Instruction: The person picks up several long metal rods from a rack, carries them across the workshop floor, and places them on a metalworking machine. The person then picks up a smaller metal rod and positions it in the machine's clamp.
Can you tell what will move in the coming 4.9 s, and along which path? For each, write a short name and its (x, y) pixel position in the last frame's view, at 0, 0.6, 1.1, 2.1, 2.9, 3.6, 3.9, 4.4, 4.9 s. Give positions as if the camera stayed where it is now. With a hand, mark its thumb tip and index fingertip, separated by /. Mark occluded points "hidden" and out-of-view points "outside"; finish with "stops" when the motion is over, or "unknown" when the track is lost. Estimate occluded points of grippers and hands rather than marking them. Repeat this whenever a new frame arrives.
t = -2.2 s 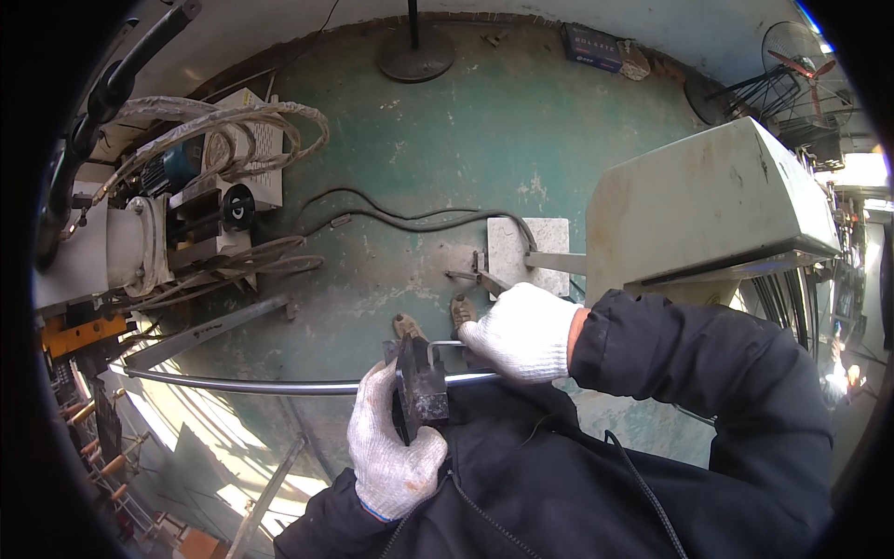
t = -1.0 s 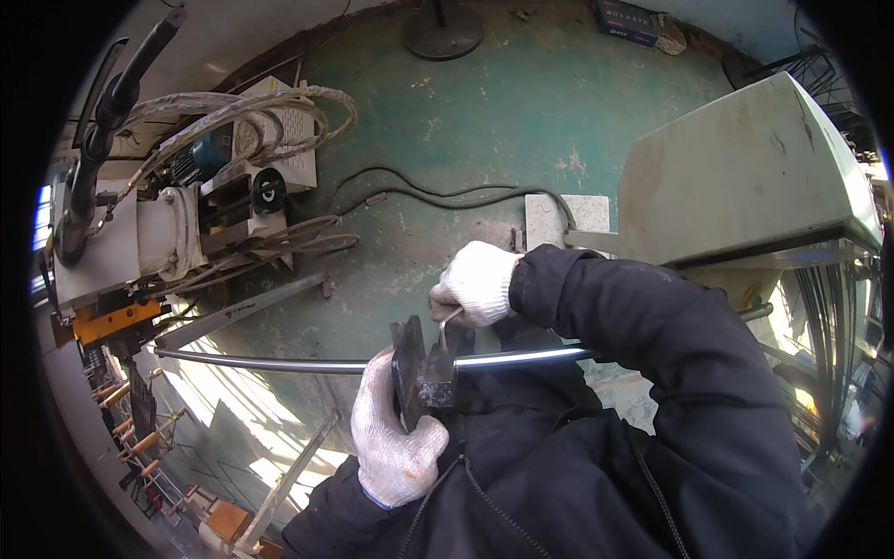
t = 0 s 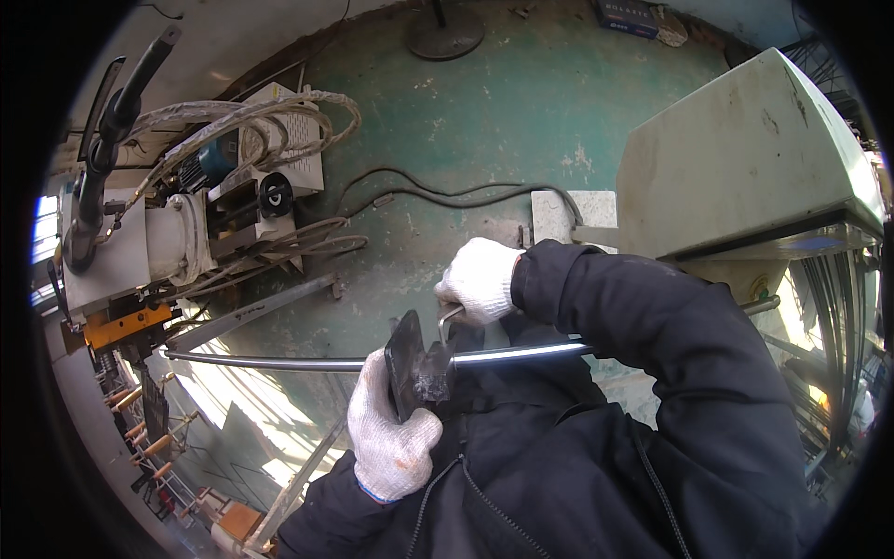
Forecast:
right hand: (453, 316)/(460, 299) (452, 325)/(473, 312) (473, 326)/(486, 313) (461, 344)/(464, 320) (456, 316)/(467, 313) (459, 327)/(471, 320) (454, 289)/(462, 278) (450, 328)/(447, 320) (468, 314)/(475, 306)

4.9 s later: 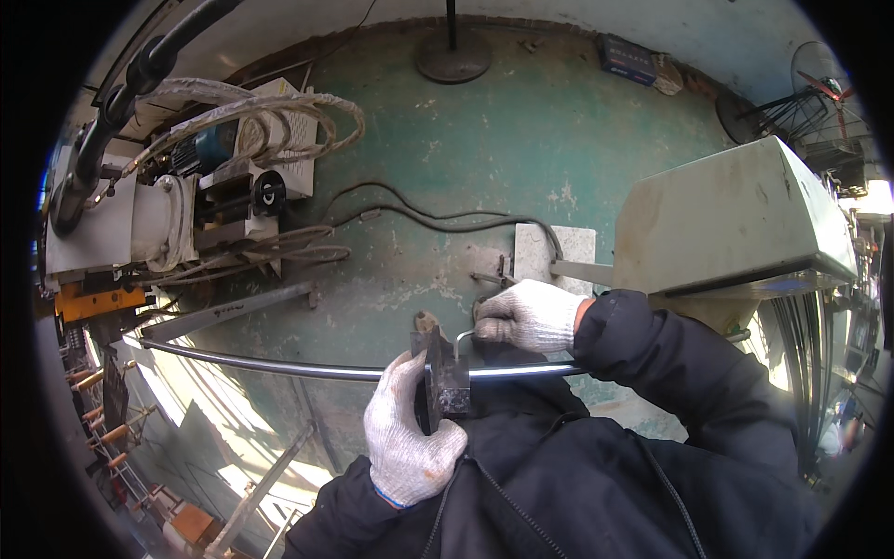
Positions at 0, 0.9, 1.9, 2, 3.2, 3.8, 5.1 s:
silver L-shaped hex key: (467, 334) (484, 324) hidden (46, 310) hidden hidden hidden
left hand: (443, 426)/(429, 360) (464, 412)/(428, 352) (205, 444)/(207, 433) (195, 441)/(197, 430) (136, 404)/(139, 401) (130, 421)/(132, 419) (121, 428)/(123, 427)
right hand: (476, 333)/(478, 327) (507, 327)/(506, 327) (52, 325)/(49, 320) unknown

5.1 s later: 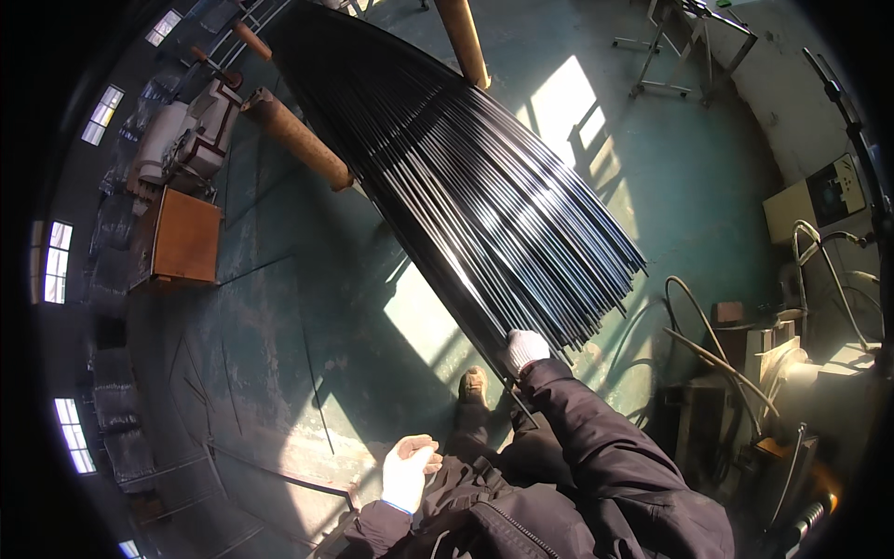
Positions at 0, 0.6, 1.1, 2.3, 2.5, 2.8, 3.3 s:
bunch of long dark metal rods: (398, 231) (397, 229) (412, 270) outside outside outside outside
left hand: (427, 451)/(427, 442) (428, 393)/(432, 387) (424, 285)/(437, 293) (500, 508)/(499, 518) (542, 529)/(529, 541) outside (789, 487)/(791, 480)
right hand: (501, 347)/(512, 345) (491, 347)/(513, 346) (588, 534)/(602, 534) outside outside outside outside

